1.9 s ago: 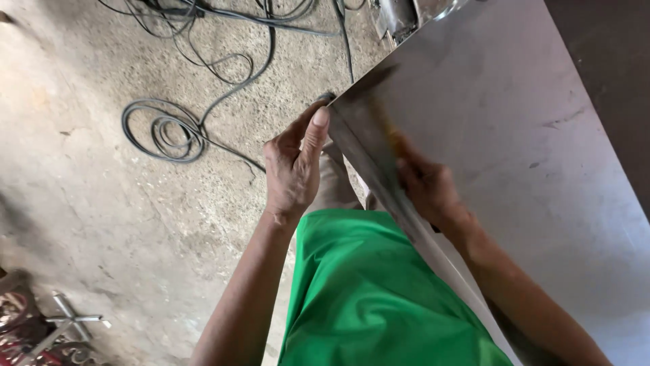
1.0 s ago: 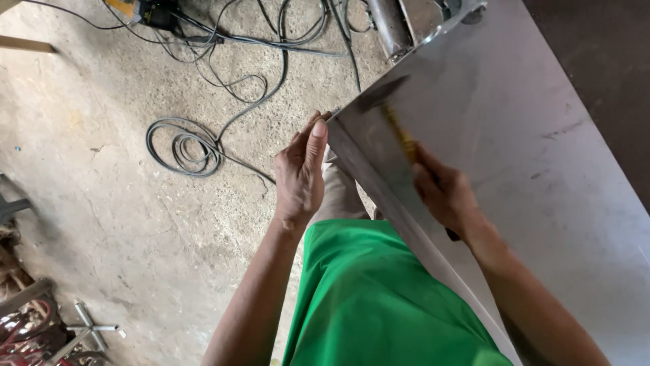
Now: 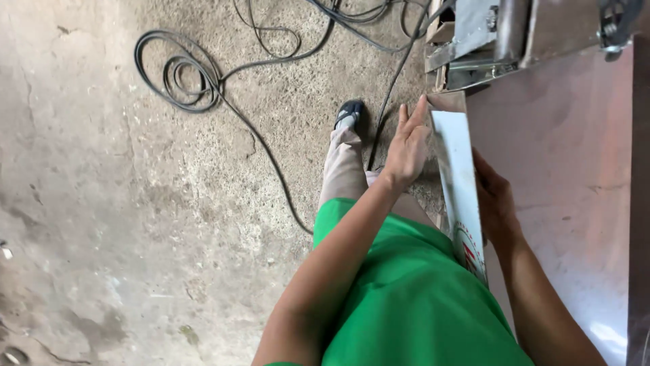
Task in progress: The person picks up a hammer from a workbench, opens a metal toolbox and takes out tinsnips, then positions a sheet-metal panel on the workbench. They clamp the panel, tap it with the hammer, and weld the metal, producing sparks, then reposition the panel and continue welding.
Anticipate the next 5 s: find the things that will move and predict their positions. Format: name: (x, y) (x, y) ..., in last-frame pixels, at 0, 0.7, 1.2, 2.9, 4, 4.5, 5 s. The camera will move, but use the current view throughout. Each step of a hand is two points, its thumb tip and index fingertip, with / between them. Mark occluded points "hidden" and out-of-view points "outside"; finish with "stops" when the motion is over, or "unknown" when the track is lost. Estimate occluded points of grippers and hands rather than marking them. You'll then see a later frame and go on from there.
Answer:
hammer with yellow and black handle: (463, 155) (477, 154) (458, 149) (487, 160) stops
folded sheet-metal panel: (554, 203) (564, 216) (575, 208) (511, 207) (517, 143) (520, 136) (522, 158)
black welding electrode holder: hidden hidden hidden outside (338, 150) (401, 113) (398, 114)
left hand: (428, 128)/(425, 96) (475, 109)/(456, 93) (486, 91)/(463, 85) outside (419, 111)/(458, 110) (428, 96)/(449, 80) (422, 90)/(449, 70)
right hand: (457, 172)/(462, 149) (482, 165)/(483, 151) (461, 172)/(467, 149) unknown

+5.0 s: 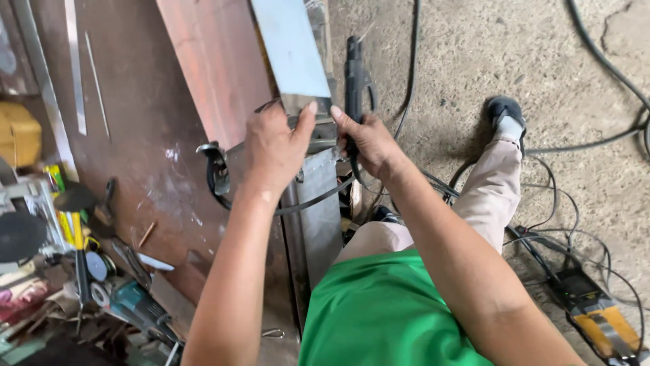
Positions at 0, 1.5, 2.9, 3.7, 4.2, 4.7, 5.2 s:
folded sheet-metal panel: (244, 56) (239, 42) outside outside outside outside outside
black welding electrode holder: (354, 86) (377, 158) (362, 177) stops
left hand: (317, 107)/(298, 128) (313, 120)/(288, 147) (324, 123)/(320, 124) (322, 121)/(319, 126) (322, 123)/(320, 126) (322, 123)/(322, 122) (317, 123)/(312, 121)
right hand: (334, 112)/(344, 127) (379, 189)/(389, 167) (373, 201)/(363, 208) (372, 201)/(360, 203) (373, 200)/(361, 206) (372, 200)/(360, 206) (374, 196)/(360, 204)

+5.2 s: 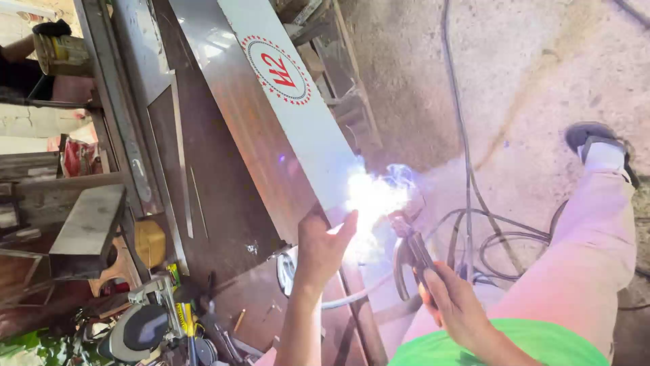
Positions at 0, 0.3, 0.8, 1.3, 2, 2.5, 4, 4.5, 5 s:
folded sheet-metal panel: (260, 107) (260, 109) (262, 110) (270, 135) (270, 136) (204, 82) (272, 167) stops
black welding electrode holder: (414, 254) (415, 253) (421, 249) (439, 248) (458, 256) (468, 217) (438, 251) (437, 256) (442, 260)
left hand: (352, 217)/(349, 213) (354, 215)/(353, 219) (355, 214)/(346, 233) (359, 214)/(340, 243) (358, 205)/(348, 222) (350, 211)/(341, 222) (333, 224)/(334, 223) (331, 228)/(328, 207) (329, 226)/(327, 209)
right hand: (430, 272)/(417, 282) (432, 275)/(424, 286) (437, 278)/(428, 281) (452, 285)/(447, 280) (470, 288)/(475, 297) (480, 252)/(479, 246) (447, 285)/(448, 287) (446, 288)/(445, 284) (453, 292)/(454, 281)

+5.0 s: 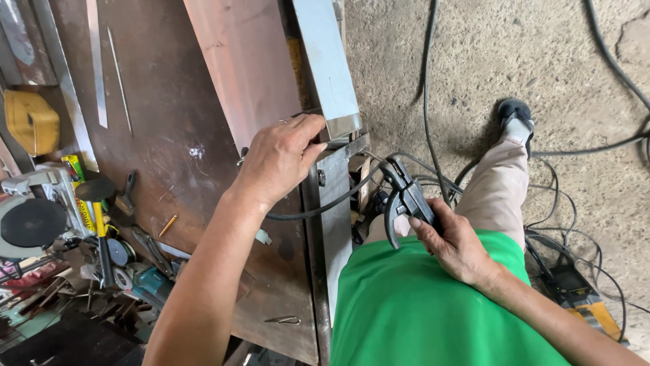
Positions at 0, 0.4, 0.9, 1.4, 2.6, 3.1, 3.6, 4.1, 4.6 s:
folded sheet-metal panel: (269, 61) (275, 54) (295, 48) (282, 55) (280, 55) (279, 52) (282, 52) (283, 49) (284, 46)
black welding electrode holder: (408, 195) (407, 198) (427, 187) (406, 189) (421, 162) (380, 132) (398, 172) (393, 175) (390, 176)
left hand: (318, 146)/(323, 127) (321, 145)/(325, 125) (316, 146)/(322, 109) (318, 147)/(327, 115) (319, 144)/(332, 113) stops
right hand: (412, 222)/(412, 214) (415, 225)/(415, 213) (439, 212)/(435, 197) (411, 216)/(412, 203) (398, 197)/(397, 181) (359, 169)/(358, 168) (389, 202)/(399, 206) (386, 207)/(399, 205) (385, 208)/(397, 206)

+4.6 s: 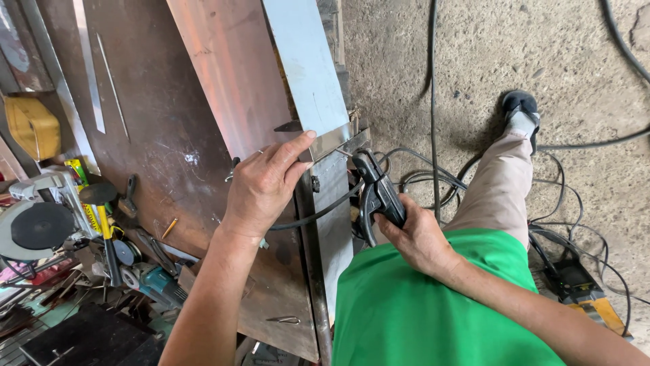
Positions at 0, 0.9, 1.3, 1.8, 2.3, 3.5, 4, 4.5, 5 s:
folded sheet-metal panel: (259, 69) (257, 65) (260, 75) (258, 75) (258, 73) (259, 69) (258, 74) (266, 93) (266, 93)
black welding electrode holder: (379, 188) (384, 191) (384, 197) (381, 197) (379, 198) (378, 198) (391, 191) (461, 127) (445, 163)
left hand: (306, 162)/(312, 135) (310, 164)/(312, 136) (307, 161)/(303, 138) (303, 160)/(304, 133) (301, 161)/(310, 135) (295, 165)/(306, 156) (301, 162)/(310, 136) (292, 194)/(273, 179) (403, 214)/(383, 206)
right hand: (373, 221)/(385, 218) (372, 223)/(383, 221) (379, 228)/(391, 226) (374, 230)/(388, 226) (372, 229)/(385, 226) (375, 230)/(386, 221) (377, 222)/(389, 220) (448, 168)/(458, 172) (447, 196)/(457, 189)

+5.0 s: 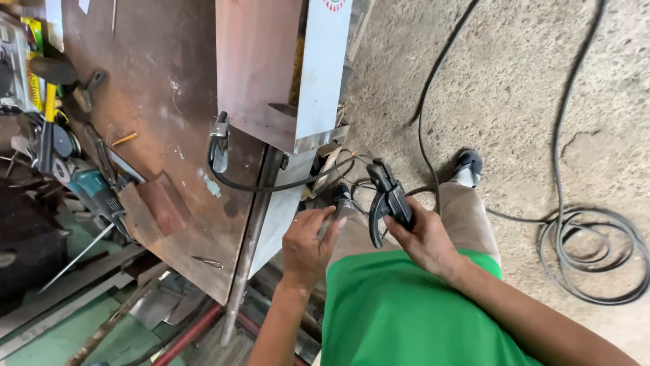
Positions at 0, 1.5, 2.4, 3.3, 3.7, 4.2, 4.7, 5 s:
hammer with yellow and black handle: (299, 53) hidden (374, 191) (390, 182) (395, 175) (363, 198) (337, 200) (340, 197)
black welding electrode holder: (391, 197) (230, 178) (235, 110) (234, 111) (240, 110) (236, 112) (233, 111) (232, 109)
left hand: (346, 223)/(334, 210) (256, 198)/(258, 206) (262, 139)/(265, 147) (262, 136)/(266, 153) (267, 135)/(270, 150) (268, 135)/(272, 147) (260, 141)/(273, 145) (266, 135)/(271, 147)

